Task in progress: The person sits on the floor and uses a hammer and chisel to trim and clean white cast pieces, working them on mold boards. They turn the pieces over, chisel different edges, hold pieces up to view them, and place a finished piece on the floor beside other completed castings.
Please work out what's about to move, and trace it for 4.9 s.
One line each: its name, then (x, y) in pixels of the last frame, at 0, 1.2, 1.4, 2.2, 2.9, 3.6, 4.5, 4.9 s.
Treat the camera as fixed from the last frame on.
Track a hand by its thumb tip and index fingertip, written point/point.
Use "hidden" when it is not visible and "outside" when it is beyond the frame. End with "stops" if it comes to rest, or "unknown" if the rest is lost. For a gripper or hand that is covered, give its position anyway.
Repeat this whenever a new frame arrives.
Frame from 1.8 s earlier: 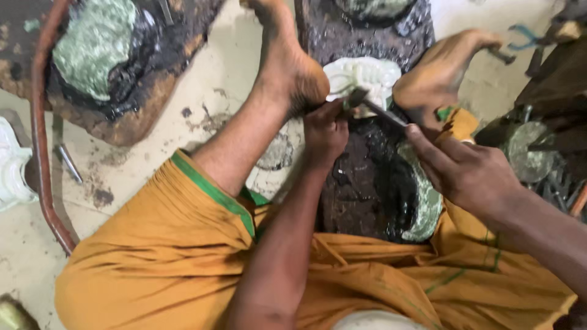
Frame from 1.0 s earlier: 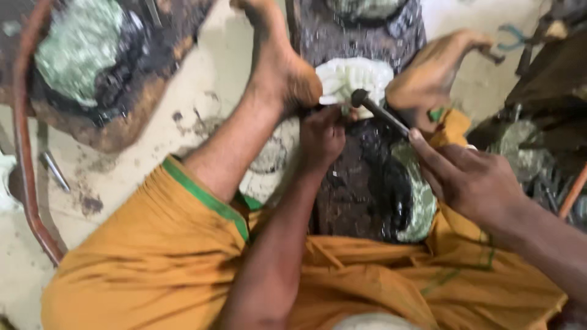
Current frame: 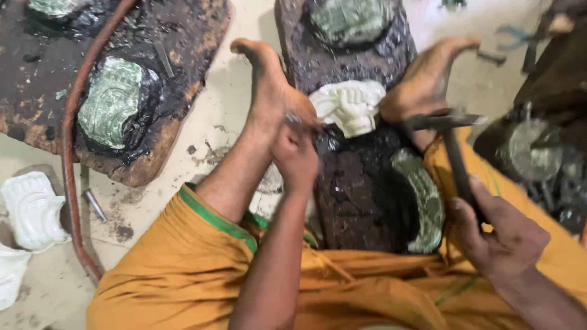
hammer with dark handle: (456, 160) (439, 132) (454, 136) (426, 138) (466, 145) (469, 148) (423, 163) (496, 145)
small steel chisel: (295, 121) (361, 109) (366, 111) (357, 113) (359, 108) (364, 113) (370, 123) (302, 122)
left hand: (309, 121)/(309, 124) (366, 113)/(366, 108) (369, 115)/(365, 109) (353, 115)/(359, 107) (357, 116)/(359, 109) (361, 121)/(366, 115) (364, 128)/(368, 126) (317, 126)/(314, 123)
right hand: (457, 200)/(471, 178) (429, 171)/(446, 149) (435, 175)/(454, 153) (412, 185)/(429, 163) (450, 181)/(475, 160) (451, 186)/(475, 164) (414, 191)/(429, 169) (476, 178)/(498, 159)

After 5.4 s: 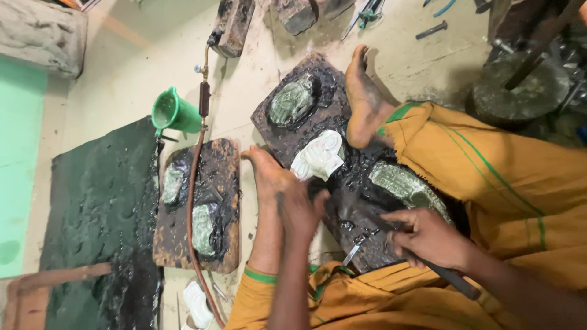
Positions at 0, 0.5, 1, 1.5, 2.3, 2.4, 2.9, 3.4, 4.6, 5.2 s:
hammer with dark handle: (390, 231) (381, 242) (377, 241) (371, 240) (371, 240) (369, 231) (329, 142) (326, 128) (338, 153) (399, 207)
left hand: (329, 191)/(309, 179) (327, 182)/(313, 141) (325, 179)/(311, 141) (327, 177)/(299, 135) (283, 180)/(258, 166) (295, 174)/(282, 162) (344, 175)/(337, 151) (341, 169)/(338, 149) (349, 165)/(343, 142) (291, 233)/(285, 226)
right hand: (391, 238)/(376, 218) (397, 260)/(376, 240) (393, 261)/(370, 236) (390, 262)/(368, 233) (392, 262)/(374, 234) (378, 248)/(363, 217) (354, 157)/(343, 141) (358, 146)/(347, 135) (372, 161)/(370, 145) (442, 232)/(425, 203)

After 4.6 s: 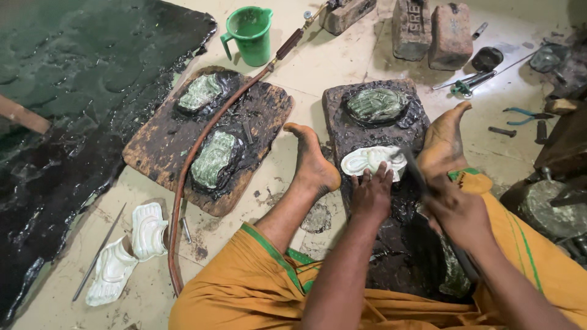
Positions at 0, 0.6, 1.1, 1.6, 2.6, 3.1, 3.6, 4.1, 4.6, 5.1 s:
hammer with dark handle: (417, 176) (414, 250) (424, 262) stops
white cast piece shaped like a fist: (373, 162) (374, 164) (368, 166) (418, 122) (374, 164) (384, 225) (404, 318) (472, 321) (459, 279) (456, 262)
left hand: (384, 192)/(391, 170) (306, 217)/(299, 208) (271, 199)/(267, 191) (279, 197)/(274, 190) (284, 198)/(279, 191) (375, 251)/(382, 230) outside/(395, 322) outside/(419, 273) (433, 306)/(409, 259) (427, 301)/(415, 251)
right hand: (428, 200)/(429, 186) (431, 290)/(427, 259) (385, 193)/(357, 143) (416, 159)/(420, 98) (394, 189)/(378, 136) (382, 275)/(411, 205) (430, 327)/(411, 281) (483, 315)/(495, 281) (473, 287)/(478, 248) (469, 272)/(473, 237)

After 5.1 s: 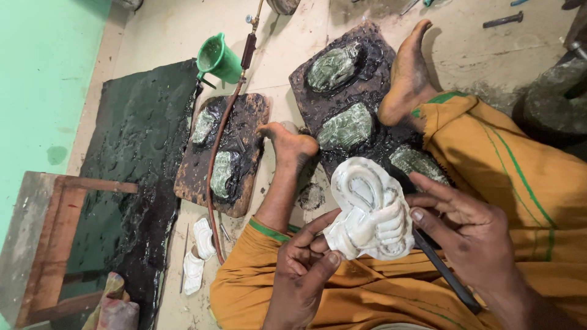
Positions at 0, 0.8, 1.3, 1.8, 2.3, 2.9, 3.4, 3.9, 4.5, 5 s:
white cast piece shaped like a fist: (370, 213) (366, 217) (371, 225) (361, 240) (348, 224) (323, 176) (334, 82) (336, 128) (343, 129) (344, 128)
left hand: (339, 256)/(337, 212) (332, 256)/(334, 220) (335, 251)/(339, 219) (336, 252)/(339, 225) (341, 258)/(339, 235) (305, 134)/(266, 126) (307, 133)/(260, 124) (308, 134)/(263, 122) (312, 132)/(269, 121) (301, 161)/(283, 155)
right hand: (417, 214)/(415, 178) (413, 215)/(409, 181) (418, 230)/(410, 192) (398, 258)/(388, 218) (392, 234)/(383, 212) (379, 231)/(370, 178) (369, 117)/(380, 52) (370, 153)/(362, 121) (377, 148)/(362, 121) unknown

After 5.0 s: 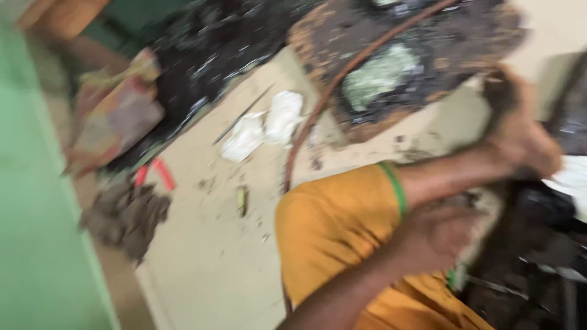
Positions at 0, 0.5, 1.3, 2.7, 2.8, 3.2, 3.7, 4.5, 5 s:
hammer with dark handle: (569, 293) (574, 318) outside hidden hidden hidden outside outside outside
thick brass punch: (242, 201) (361, 186) outside outside outside outside outside outside outside
left hand: (482, 157)/(470, 130) (490, 143)/(463, 101) outside outside outside outside outside outside outside

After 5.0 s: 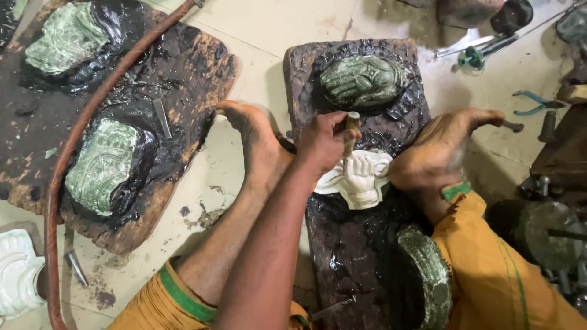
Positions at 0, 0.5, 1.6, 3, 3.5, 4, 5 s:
hammer with dark handle: (428, 109) (414, 133) (421, 133) hidden hidden hidden hidden
right hand: (473, 177)/(477, 128) (433, 151)/(477, 108) (434, 157)/(462, 128) (420, 145)/(443, 118) (422, 146)/(441, 120) (429, 152)/(443, 128) (463, 163)/(469, 136)

